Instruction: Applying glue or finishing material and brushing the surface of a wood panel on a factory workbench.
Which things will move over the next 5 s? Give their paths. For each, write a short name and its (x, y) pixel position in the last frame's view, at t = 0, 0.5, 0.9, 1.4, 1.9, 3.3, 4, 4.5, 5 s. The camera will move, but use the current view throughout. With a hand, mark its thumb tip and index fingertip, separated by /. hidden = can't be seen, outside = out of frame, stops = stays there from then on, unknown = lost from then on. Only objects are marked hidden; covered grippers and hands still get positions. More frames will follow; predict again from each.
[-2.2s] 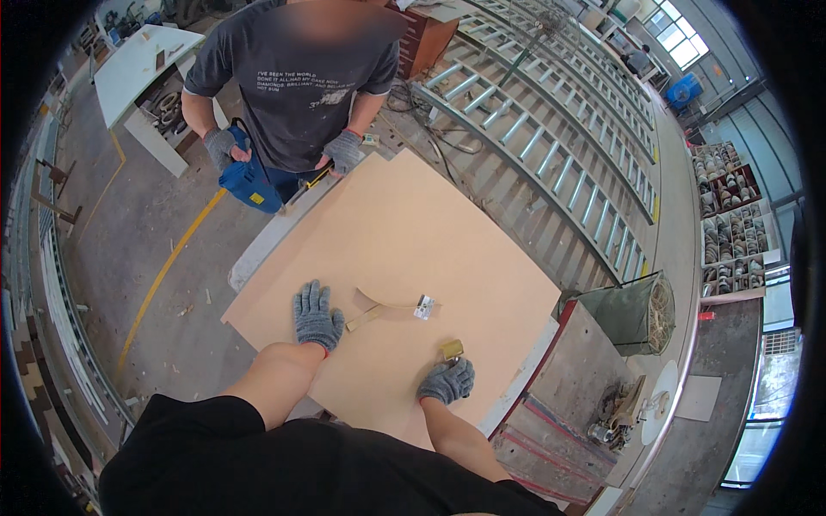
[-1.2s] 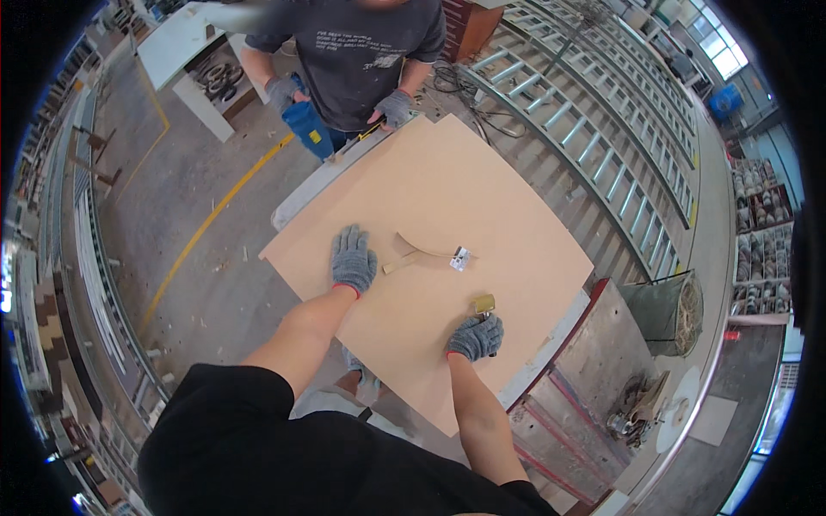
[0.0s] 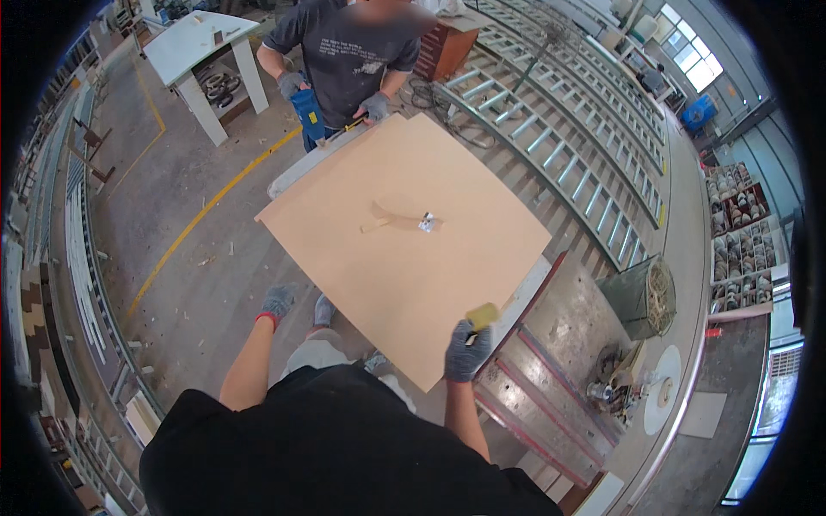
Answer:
yellow hand roller with black handle: (480, 320) (451, 322) (427, 293) (430, 287) (433, 309) (370, 318) (319, 277) (365, 279) (374, 312)
left hand: (295, 292)/(292, 294) (398, 291)/(398, 290) (395, 301)/(393, 310) (410, 301)/(399, 302) (405, 296)/(400, 292) (344, 305)/(339, 295) (310, 276)/(308, 273) (346, 283)/(342, 282) (355, 304)/(346, 300)
right hand: (465, 321)/(463, 326) (434, 302)/(433, 300) (409, 278)/(414, 273) (416, 284)/(425, 283) (493, 291)/(477, 286) (419, 276)/(430, 257) (390, 262)/(404, 249) (343, 223)/(364, 186) (414, 280)/(424, 270)

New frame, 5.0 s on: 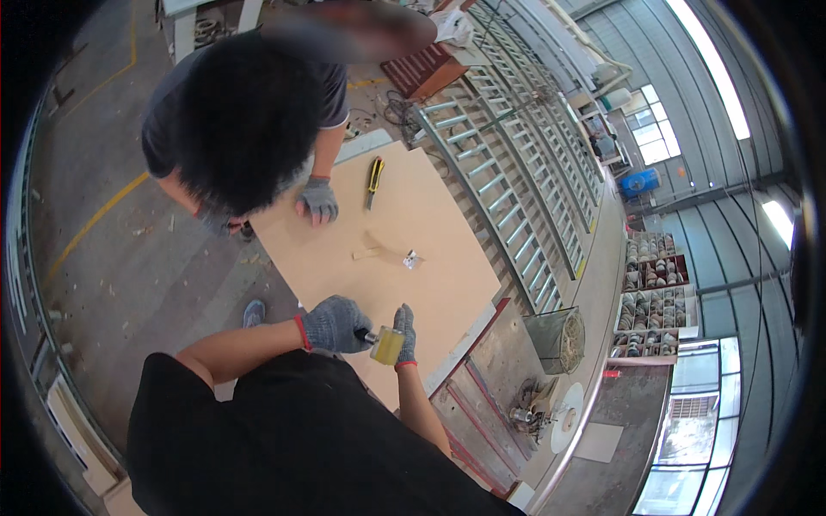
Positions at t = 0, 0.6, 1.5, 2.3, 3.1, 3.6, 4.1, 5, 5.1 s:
yellow hand roller with black handle: (383, 344) (393, 340) (362, 330) (364, 297) (370, 292) (427, 345) (424, 322) (425, 354) (418, 354)
left hand: (365, 336)/(354, 331) (370, 333)/(363, 328) (349, 327)/(343, 321) (353, 301)/(351, 294) (353, 293)/(347, 290) (412, 331)/(410, 316) (401, 321)/(398, 310) (394, 335)/(389, 323) (400, 349)/(396, 336)
right hand: (395, 310)/(399, 300) (412, 312)/(425, 290) (368, 295)/(390, 267) (395, 322)/(422, 283) (412, 305)/(427, 254) (444, 282)/(445, 262) (466, 278)/(484, 257) (425, 318)/(426, 306) (426, 338)/(409, 328)

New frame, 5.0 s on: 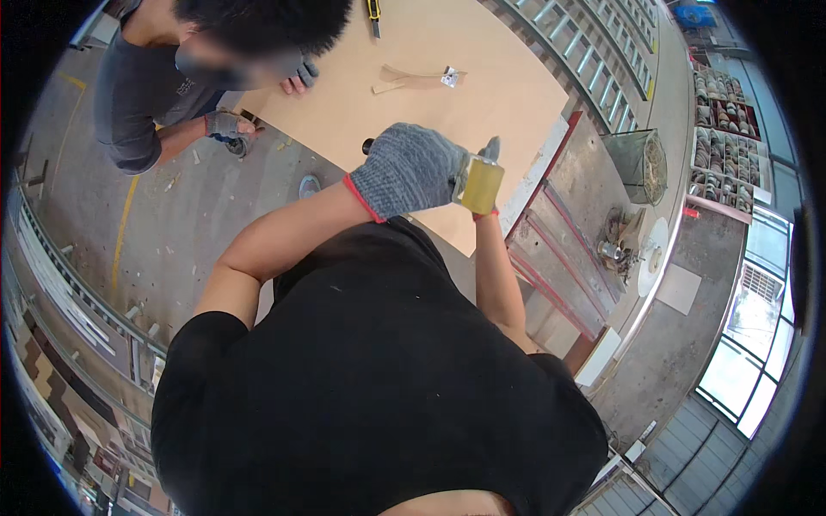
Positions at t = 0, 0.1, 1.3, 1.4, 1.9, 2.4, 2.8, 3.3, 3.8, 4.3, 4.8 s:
yellow hand roller with black handle: (476, 184) (466, 186) (462, 204) (431, 173) (425, 181) (440, 206) (447, 201) (435, 199) (441, 198) (449, 198) (421, 208)
left hand: (430, 170)/(419, 156) (441, 185)/(432, 170) (444, 200)/(437, 188) (417, 173)/(409, 169) (416, 181)/(405, 175) (426, 194)/(415, 183) (424, 202)/(422, 188) (425, 201)/(419, 187) (434, 204)/(431, 193) (435, 198)/(432, 184) (422, 202)/(418, 190)
right hand: (473, 138)/(471, 125) (482, 161)/(460, 154) (500, 159)/(520, 107) (526, 204)/(570, 128) (444, 151)/(473, 106) (452, 145)/(468, 131) (446, 157)/(454, 143) (466, 157)/(474, 132) (442, 166)/(468, 146) (470, 206)/(473, 194) (440, 187)/(429, 173)

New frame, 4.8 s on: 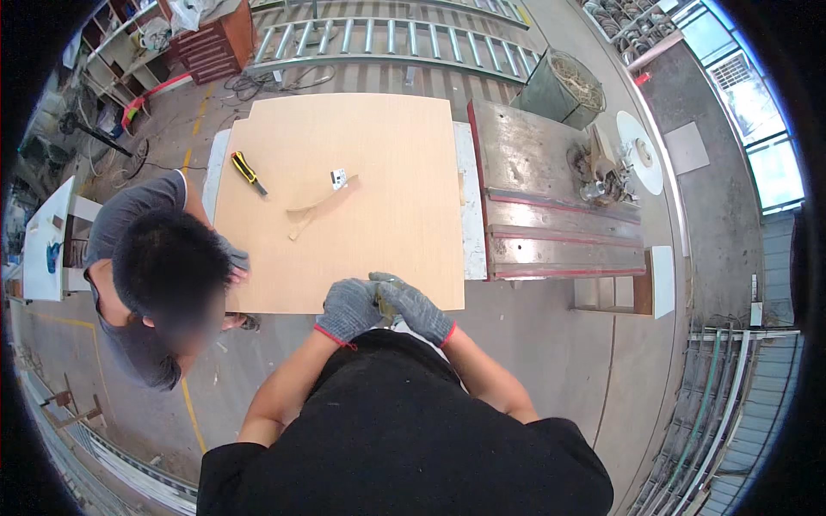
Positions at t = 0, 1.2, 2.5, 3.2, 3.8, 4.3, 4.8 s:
yellow hand roller with black handle: (385, 302) (417, 289) (390, 420) (460, 341) (475, 288) (551, 312) (688, 356)
left hand: (385, 294)/(377, 285) (419, 303)/(401, 296) (402, 421)/(404, 419) (475, 361)/(474, 366) (496, 320)/(491, 316) (360, 383)/(359, 378) (355, 400)/(355, 405)
right hand: (383, 279)/(374, 266) (435, 264)/(429, 257) (379, 423)/(369, 416) (457, 341)/(438, 332) (488, 332)/(465, 322) (497, 209)/(507, 226) (698, 323)/(670, 325)

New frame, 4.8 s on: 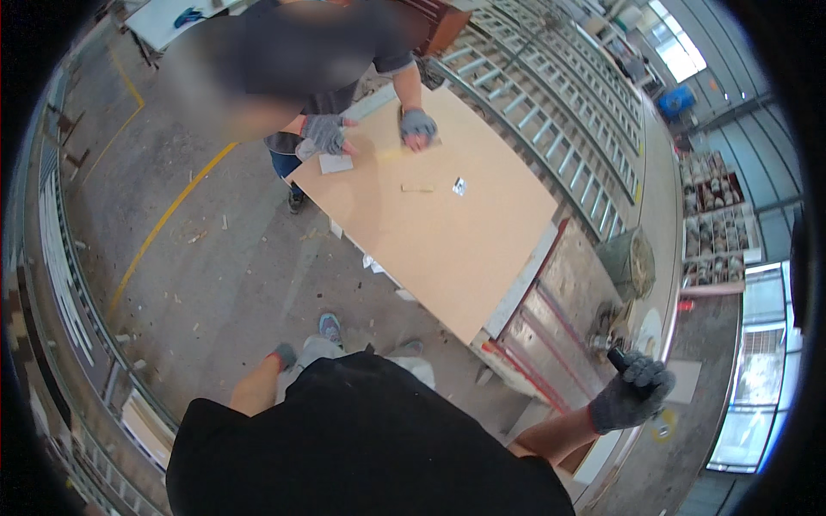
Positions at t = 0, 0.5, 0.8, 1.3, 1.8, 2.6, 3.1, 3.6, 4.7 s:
yellow hand roller with black handle: (656, 413) (656, 337) (488, 349) (508, 336) (492, 364) (512, 355) (528, 320) (526, 309) (510, 311)
left hand: (296, 359)/(293, 363) (321, 318)/(318, 316) (332, 323)/(333, 316) (323, 354)/(324, 352) (309, 340)/(312, 341) (294, 293)/(296, 296) (308, 293)/(313, 299) (314, 324)/(314, 319) (313, 306)/(310, 306)
right hand: (669, 387)/(650, 385) (649, 333)/(640, 339) (517, 348)/(508, 357) (506, 336)/(497, 346) (489, 362)/(475, 371) (503, 350)/(493, 359) (523, 318)/(514, 325) (529, 304)/(517, 309) (503, 313)/(499, 320)

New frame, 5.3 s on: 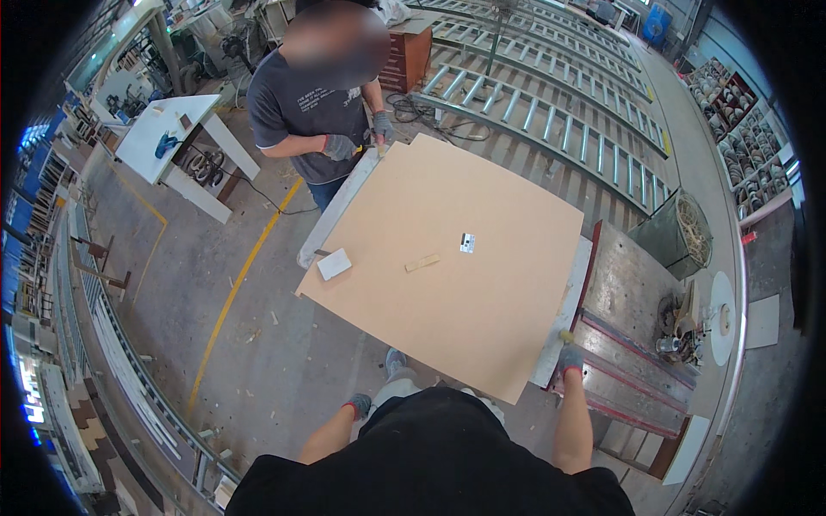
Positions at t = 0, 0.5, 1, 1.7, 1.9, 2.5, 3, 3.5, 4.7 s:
yellow hand roller with black handle: (567, 338) (576, 298) (575, 308) (549, 353) (552, 356) (544, 315) (551, 329) stops
left hand: (368, 408)/(368, 407) (372, 415)/(370, 414) (370, 415)/(371, 411) (358, 396)/(357, 396) (366, 373)/(365, 373) (427, 272)/(414, 251) (428, 280)/(418, 256) (412, 280)/(396, 259) unknown
right hand: (562, 344)/(563, 349) (571, 293)/(576, 305) (565, 315)/(567, 319) (541, 363)/(539, 371) (537, 366)/(536, 373) (534, 328)/(541, 333) (544, 338)/(546, 344) stops

